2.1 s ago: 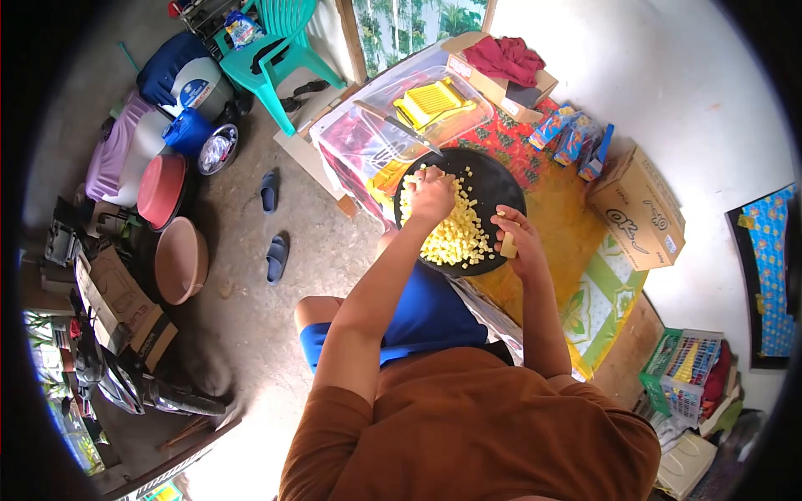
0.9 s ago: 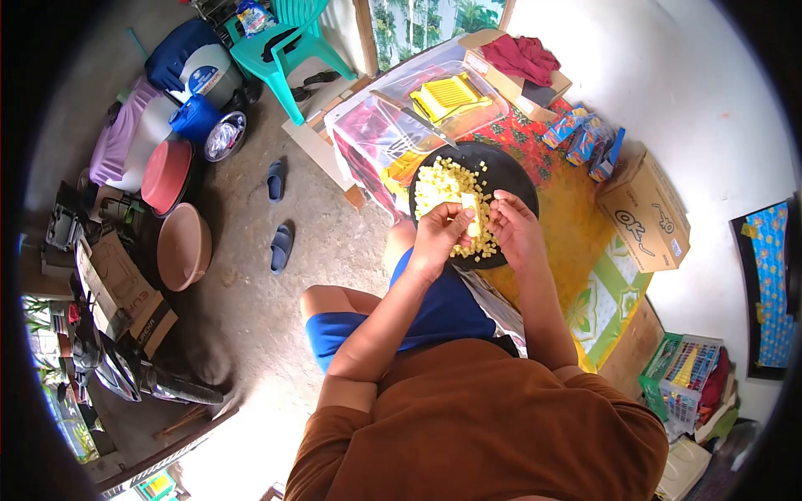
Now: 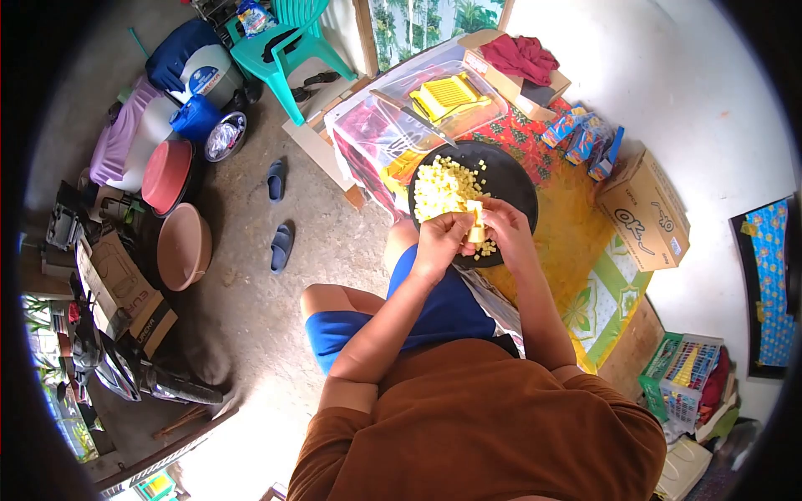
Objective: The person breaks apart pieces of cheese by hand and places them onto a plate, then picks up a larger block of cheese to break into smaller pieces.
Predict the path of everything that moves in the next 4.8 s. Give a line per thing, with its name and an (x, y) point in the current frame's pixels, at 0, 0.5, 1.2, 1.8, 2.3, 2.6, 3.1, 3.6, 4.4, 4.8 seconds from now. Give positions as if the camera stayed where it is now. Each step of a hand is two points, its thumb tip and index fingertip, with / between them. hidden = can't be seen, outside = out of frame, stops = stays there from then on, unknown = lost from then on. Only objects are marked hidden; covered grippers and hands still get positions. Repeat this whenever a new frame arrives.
pale yellow cheese slab: (475, 220) (492, 212) (485, 205) (504, 209) (506, 219) (506, 216) (506, 209) stops
small yellow cheese stick: hidden (463, 217) (456, 230) (460, 235) (460, 236) (454, 234) (446, 231) (448, 232) (452, 234) hidden
right hand: (484, 211)/(476, 203) (502, 205)/(492, 196) (488, 212)/(484, 196) (507, 204)/(507, 195) (517, 209)/(516, 200) (500, 212)/(491, 206) (479, 221)/(477, 224) (483, 215)/(476, 217) (477, 217)/(470, 218) (478, 218)/(470, 222)

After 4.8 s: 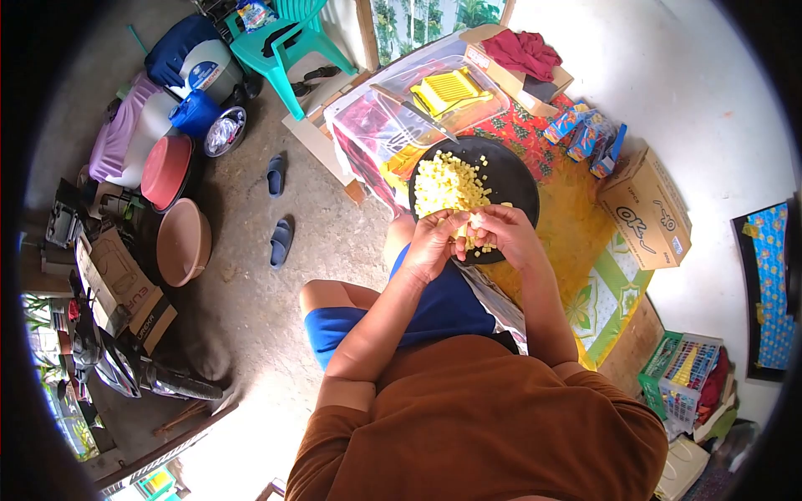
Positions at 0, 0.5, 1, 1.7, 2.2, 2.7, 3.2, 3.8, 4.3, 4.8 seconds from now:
left hand: (464, 214)/(469, 220) (467, 202)/(468, 208) (466, 199)/(466, 205) (449, 218)/(461, 216) (448, 219)/(460, 216) (450, 214)/(461, 219) (458, 221)/(461, 219) (460, 221)/(467, 220) (465, 216)/(470, 214) (474, 212)/(477, 210)
right hand: (479, 214)/(471, 219) (495, 202)/(483, 201) (495, 207)/(490, 197) (484, 195)/(483, 187) (484, 193)/(482, 191) (460, 222)/(455, 216) (469, 215)/(464, 209) (476, 215)/(472, 211) (479, 216)/(477, 210) (488, 212)/(482, 206)

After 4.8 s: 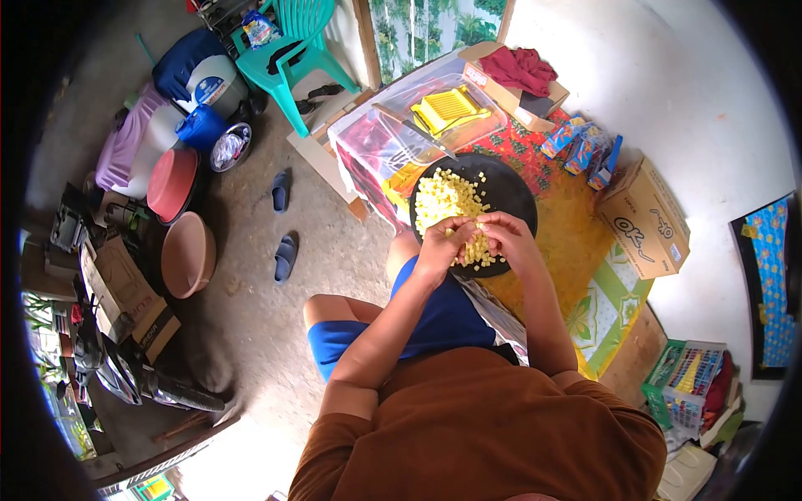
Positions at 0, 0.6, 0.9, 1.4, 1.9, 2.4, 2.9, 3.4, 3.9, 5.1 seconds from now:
small yellow cheese stick: hidden hidden hidden hidden hidden (441, 219) (437, 226) (441, 220) (437, 221) (426, 226)
left hand: (472, 226)/(475, 224) (480, 210)/(473, 207) (474, 208)/(469, 203) (465, 208)/(462, 203) (454, 193)/(461, 201) (450, 197)/(459, 197) (448, 204)/(454, 201) (467, 215)/(469, 215) (462, 212)/(466, 213) (448, 215)/(460, 214)
right hand: (486, 226)/(480, 221) (488, 210)/(487, 206) (487, 214)/(487, 210) (484, 213)/(482, 210) (478, 203)/(477, 200) (471, 203)/(469, 196) (474, 211)/(471, 203) (478, 218)/(474, 213) (475, 218)/(470, 212) (469, 213)/(465, 208)

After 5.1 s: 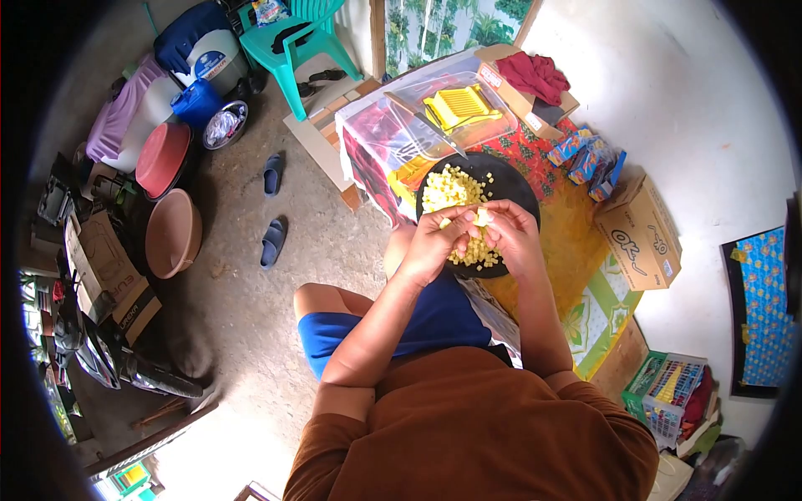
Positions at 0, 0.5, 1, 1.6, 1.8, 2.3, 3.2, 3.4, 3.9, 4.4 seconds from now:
small yellow cheese stick: (445, 223) (455, 230) (452, 221) (453, 223) (455, 224) (456, 224) (458, 235) (456, 235) (450, 234) (447, 237)
left hand: (470, 214)/(480, 214) (464, 208)/(470, 215) (481, 217)/(481, 222) (483, 220)/(481, 227) (483, 220)/(483, 226) (483, 222)/(482, 227) (467, 217)/(475, 219) (466, 217)/(473, 220) (456, 215)/(467, 219) (452, 218)/(462, 222)
right hand: (489, 214)/(484, 208) (495, 215)/(489, 211) (494, 219)/(488, 213) (497, 221)/(491, 218) (495, 222)/(491, 219) (496, 222)/(492, 218) (507, 210)/(499, 200) (495, 207)/(487, 201) (497, 208)/(489, 203) (500, 218)/(496, 208)

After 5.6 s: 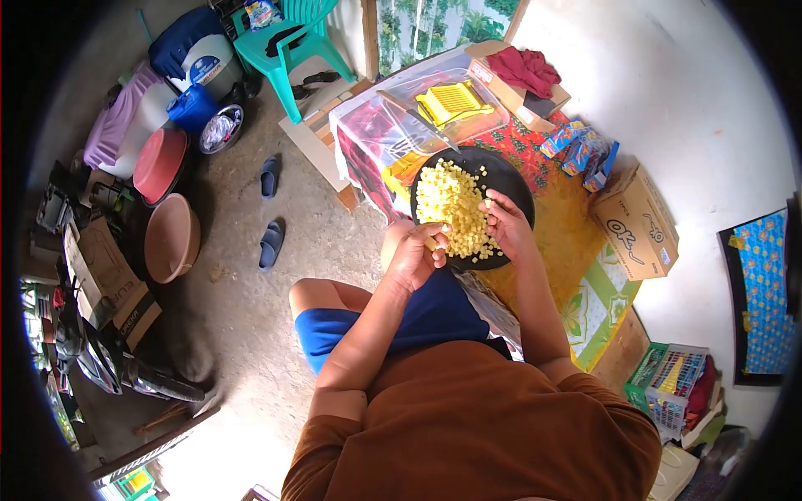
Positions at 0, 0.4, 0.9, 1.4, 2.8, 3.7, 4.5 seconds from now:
small yellow cheese stick: (431, 243) (425, 244) (424, 242) (434, 234) (464, 235) (451, 238) (457, 234)
left hand: (439, 226)/(447, 230) (433, 226)/(439, 229) (431, 225)/(438, 229) (439, 216)/(449, 220) (477, 219)/(476, 223) (462, 221)/(463, 225) (469, 216)/(473, 218)
right hand: (493, 205)/(488, 194) (489, 205)/(480, 194) (482, 205)/(476, 197) (472, 218)/(473, 207) (495, 216)/(488, 208) (494, 204)/(485, 197) (488, 212)/(480, 206)

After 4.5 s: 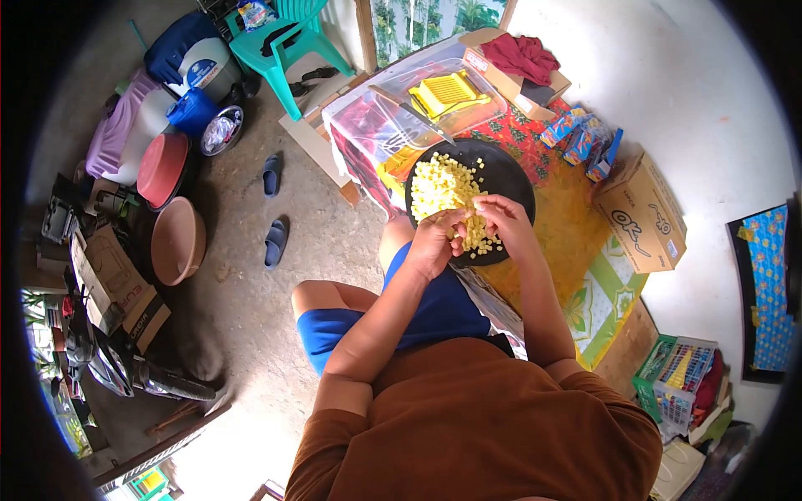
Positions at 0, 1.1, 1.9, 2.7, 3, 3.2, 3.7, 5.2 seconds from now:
small yellow cheese stick: (450, 232) (436, 238) (424, 224) (433, 228) (433, 231) (432, 233) (433, 232) (424, 226)
left hand: (461, 213)/(467, 215) (447, 221)/(454, 223) (454, 223)/(459, 213) (460, 226)/(465, 219) (465, 232)/(469, 225) (466, 233)/(470, 228) (465, 230)/(471, 227) (453, 217)/(455, 216)
right hand: (482, 208)/(474, 202) (486, 194)/(479, 189) (470, 219)/(462, 212) (473, 220)/(466, 215) (473, 221)/(466, 218) (476, 220)/(467, 217) (476, 221)/(470, 215) (483, 220)/(477, 202)

